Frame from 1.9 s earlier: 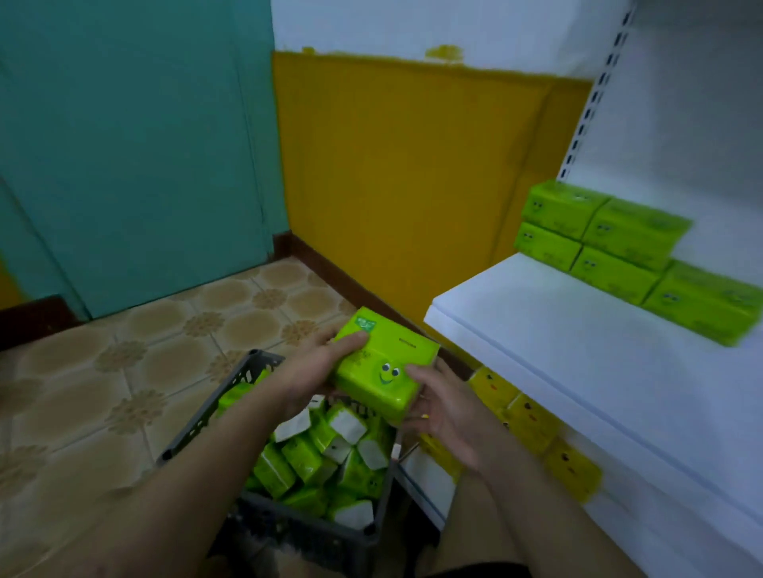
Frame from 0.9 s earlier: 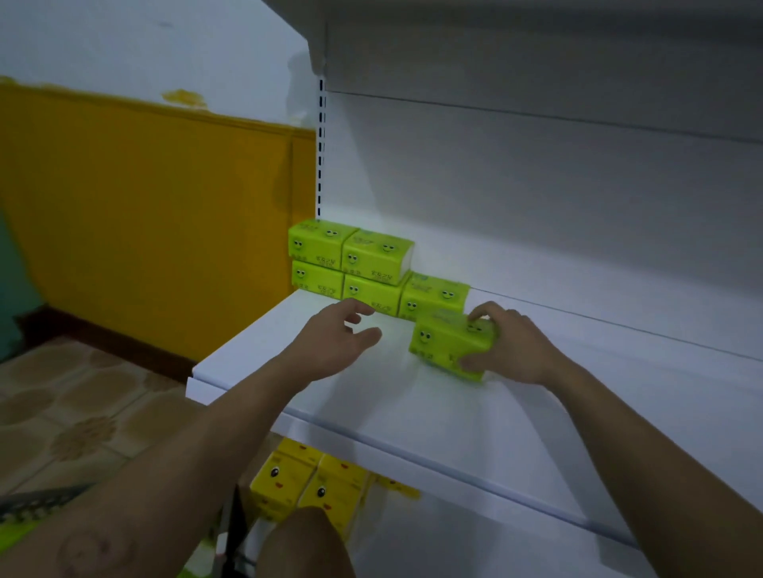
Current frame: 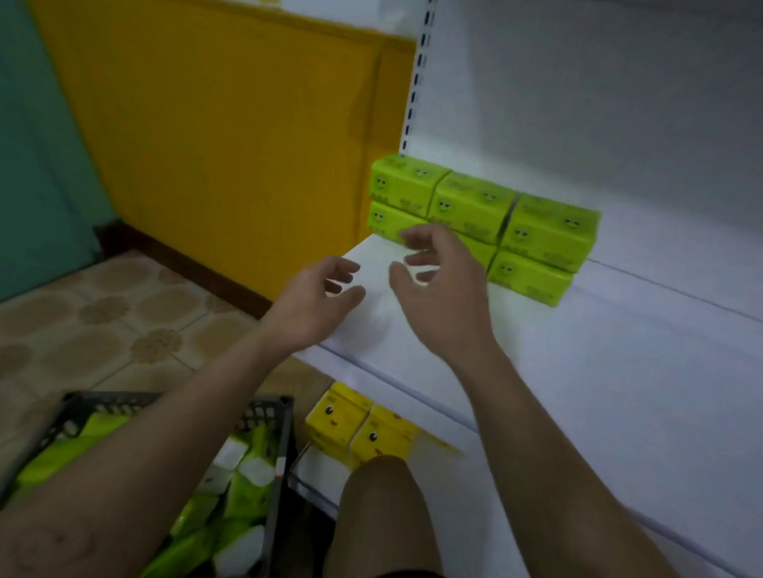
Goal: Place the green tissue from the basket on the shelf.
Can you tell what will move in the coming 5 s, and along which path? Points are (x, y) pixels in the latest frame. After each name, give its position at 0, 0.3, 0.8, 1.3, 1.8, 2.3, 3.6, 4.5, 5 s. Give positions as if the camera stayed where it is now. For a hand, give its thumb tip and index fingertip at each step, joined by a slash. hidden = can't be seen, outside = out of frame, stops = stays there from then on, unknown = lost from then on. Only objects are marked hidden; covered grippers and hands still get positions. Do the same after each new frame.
green tissue pack: (205, 453) (205, 453) (205, 453) (143, 428) (113, 508) (342, 288) (378, 229) hidden hidden
left hand: (362, 282)/(359, 266) (170, 375)/(166, 364) (140, 491)/(117, 456) (139, 431)/(114, 422) (108, 465)/(155, 396) (263, 288)/(242, 246) (356, 326)/(332, 285) (195, 477)/(168, 489) (190, 484)/(156, 518)
right hand: (393, 263)/(400, 236) (199, 440)/(200, 430) (197, 495)/(200, 488) (197, 456)/(199, 446) (112, 445)/(146, 374) (375, 263)/(395, 255) (378, 246)/(395, 202) (224, 422)/(230, 409) (206, 424)/(210, 410)

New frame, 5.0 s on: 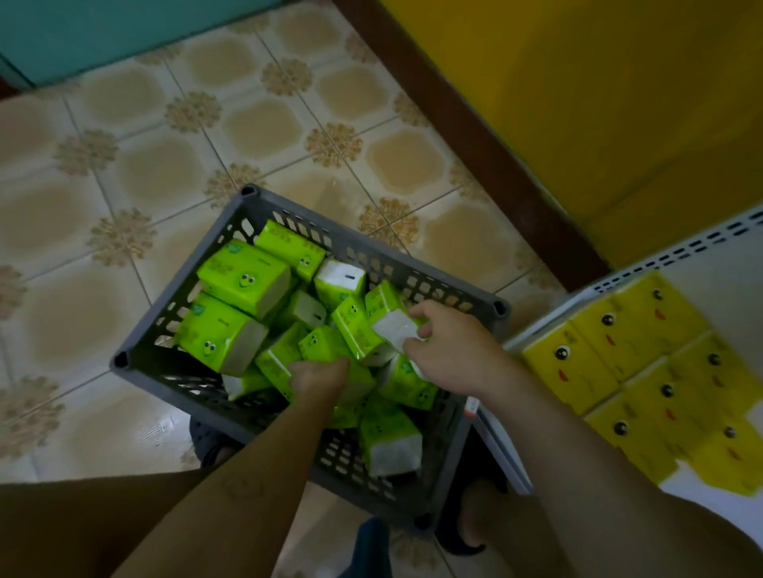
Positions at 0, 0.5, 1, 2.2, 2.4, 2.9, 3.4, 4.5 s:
green tissue pack: (334, 355) (365, 365) hidden hidden hidden hidden hidden hidden
green tissue pack: (391, 313) (391, 313) (391, 313) (391, 313) (391, 313) (391, 313) (395, 318) outside
left hand: (351, 359)/(312, 372) (398, 461)/(401, 432) unknown
right hand: (404, 334)/(406, 305) (329, 577)/(417, 325) unknown

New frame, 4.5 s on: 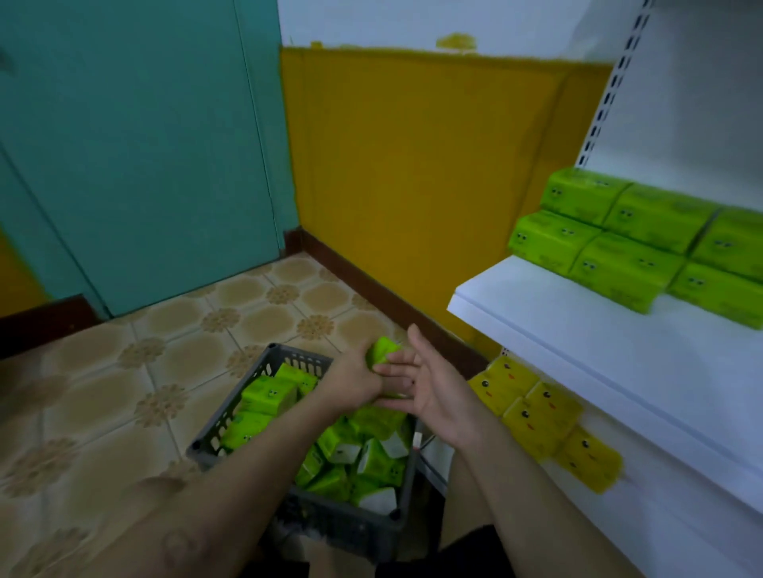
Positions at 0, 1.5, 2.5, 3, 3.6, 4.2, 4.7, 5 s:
green tissue pack: (386, 361) (711, 331) (711, 302) stops
green tissue pack: (374, 496) (374, 496) (374, 496) (374, 496) (370, 483) (359, 377) (370, 353) (431, 353)
left hand: (415, 382)/(389, 352) (614, 301)/(608, 256) (396, 307)/(398, 294) (361, 442)/(351, 432) (363, 471)/(358, 471) (336, 389)/(332, 388) (358, 343)/(346, 325) (452, 327)/(442, 289)
right hand: (411, 328)/(387, 359) (746, 325)/(739, 305) (422, 328)/(416, 312) (385, 383)/(382, 377) (370, 387)/(364, 382) (369, 376)/(369, 378) (383, 360)/(391, 342) (450, 336)/(449, 309)

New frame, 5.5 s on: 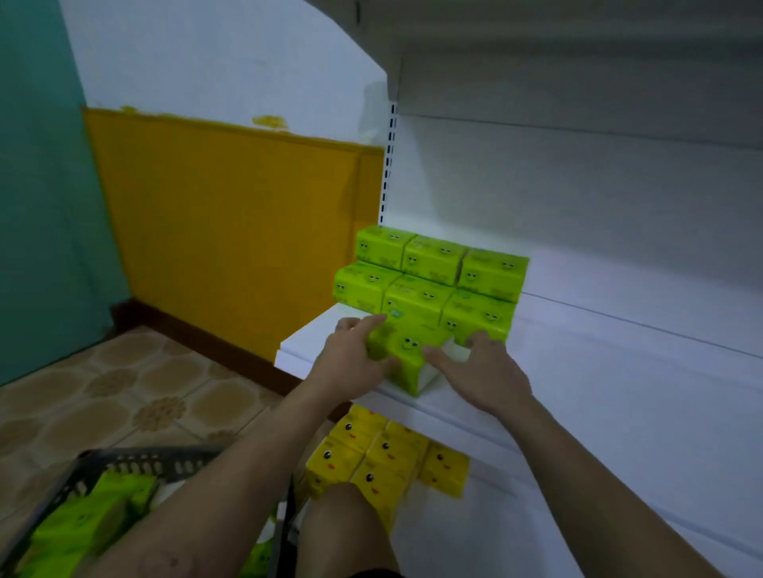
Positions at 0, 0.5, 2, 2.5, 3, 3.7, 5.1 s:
green tissue pack: (409, 350) (355, 329) hidden hidden hidden hidden (363, 304)
green tissue pack: (186, 545) (186, 545) (186, 545) (186, 540) (158, 471) (279, 307) hidden
left hand: (396, 358)/(385, 312) (343, 337)/(336, 306) (139, 521)/(121, 522) (205, 519)/(165, 564) (144, 467)/(131, 471) (228, 280)/(250, 287) (114, 456)/(113, 450)
right hand: (421, 348)/(459, 348) (354, 351)/(366, 314) (186, 488)/(195, 479) (194, 459)/(196, 447) (194, 471)/(198, 429) (283, 338)/(297, 285) (162, 441)/(169, 440)

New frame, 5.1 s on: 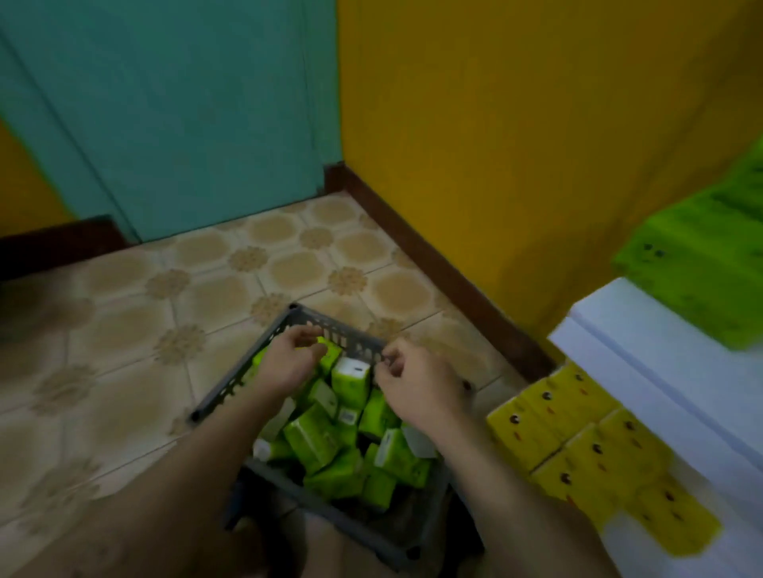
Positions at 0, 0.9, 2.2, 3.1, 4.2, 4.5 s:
green tissue pack: hidden (268, 399) (761, 262) outside outside outside
left hand: (324, 343)/(323, 334) (271, 387)/(258, 404) outside/(724, 208) outside/(733, 217) outside/(705, 159) outside/(741, 194)
right hand: (374, 360)/(378, 357) (344, 374)/(348, 366) outside outside outside outside

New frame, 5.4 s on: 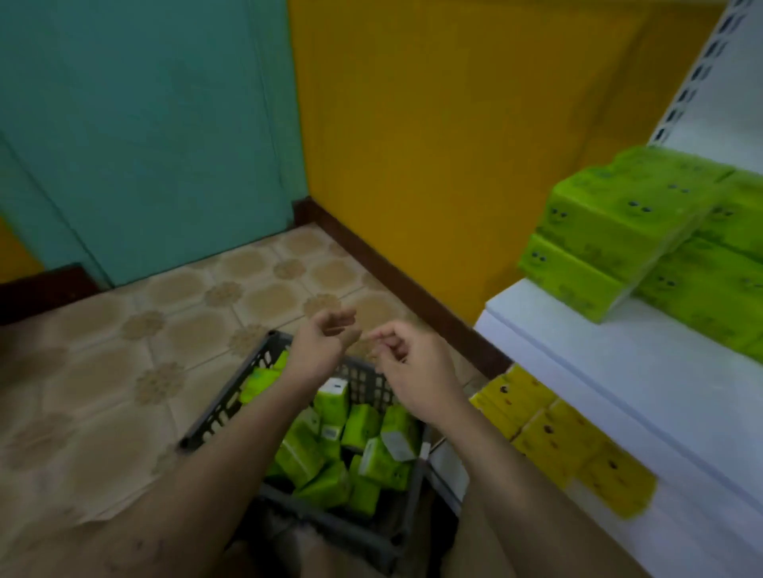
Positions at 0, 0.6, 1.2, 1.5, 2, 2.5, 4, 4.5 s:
green tissue pack: (299, 453) (307, 443) (331, 375) (379, 378) (426, 382) (661, 357) (619, 316) hidden
green tissue pack: hidden (265, 450) (265, 450) (265, 450) (265, 450) (265, 450) (265, 450) (280, 442)
left hand: (359, 326)/(356, 313) (309, 429)/(281, 440) (335, 401)/(314, 372) (360, 413)/(376, 364) (380, 357)/(385, 364) (608, 308)/(589, 321) (318, 381)/(317, 377) (290, 440)/(258, 442)
right hand: (376, 345)/(365, 343) (363, 379)/(359, 372) (342, 355)/(346, 369) (385, 350)/(372, 363) (444, 335)/(451, 330) (687, 339)/(756, 322) (346, 394)/(347, 389) (335, 389)/(337, 386)

